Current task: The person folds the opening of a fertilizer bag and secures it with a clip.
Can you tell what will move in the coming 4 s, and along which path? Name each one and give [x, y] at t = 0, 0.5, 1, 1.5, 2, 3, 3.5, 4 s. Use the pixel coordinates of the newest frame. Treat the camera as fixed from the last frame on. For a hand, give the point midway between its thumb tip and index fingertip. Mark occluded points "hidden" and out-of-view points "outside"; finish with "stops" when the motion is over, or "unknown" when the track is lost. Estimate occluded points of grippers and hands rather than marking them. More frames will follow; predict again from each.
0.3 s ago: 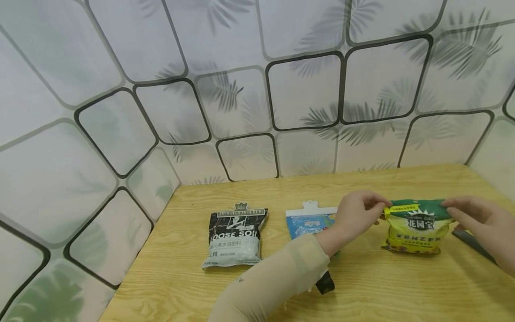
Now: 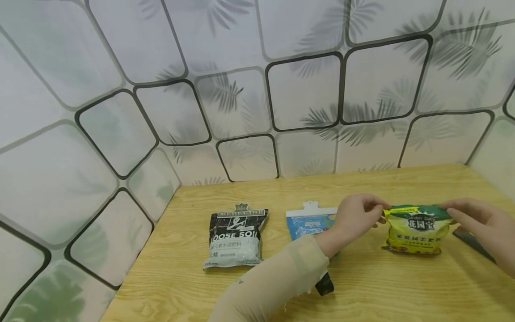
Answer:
left hand: [387, 208] [385, 213] [385, 214] [385, 215] [391, 216] stops
right hand: [440, 208] [439, 213] [438, 216] [437, 216] [438, 217] [440, 220] [442, 216] [439, 210]

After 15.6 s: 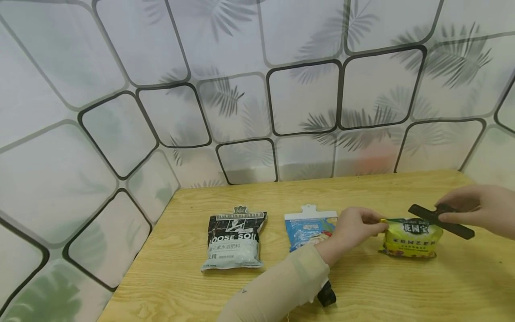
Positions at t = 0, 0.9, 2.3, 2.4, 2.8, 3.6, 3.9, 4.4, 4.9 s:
black bag clip: hidden [425, 221] [418, 218] stops

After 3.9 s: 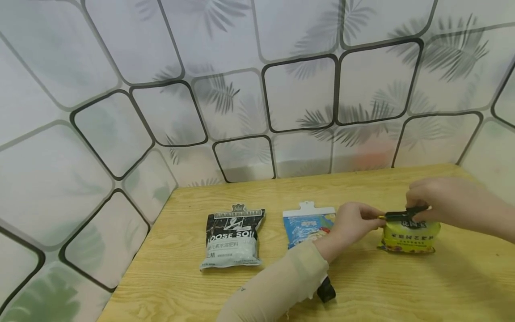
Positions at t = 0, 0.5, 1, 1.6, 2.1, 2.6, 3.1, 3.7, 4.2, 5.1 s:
right hand: [415, 221] [413, 223] [410, 220] [405, 217] [411, 217] [421, 219] [425, 219] [431, 221] [436, 218] [437, 216]

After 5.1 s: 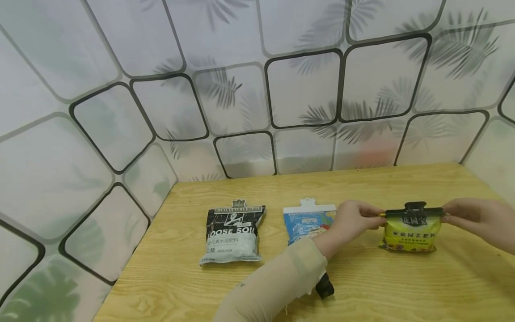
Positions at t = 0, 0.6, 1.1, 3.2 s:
black bag clip: [414, 211] [411, 207] [408, 205] [393, 208]
left hand: [386, 217] [384, 213] [379, 210] [372, 215]
right hand: [439, 216] [437, 213] [433, 211] [419, 211]

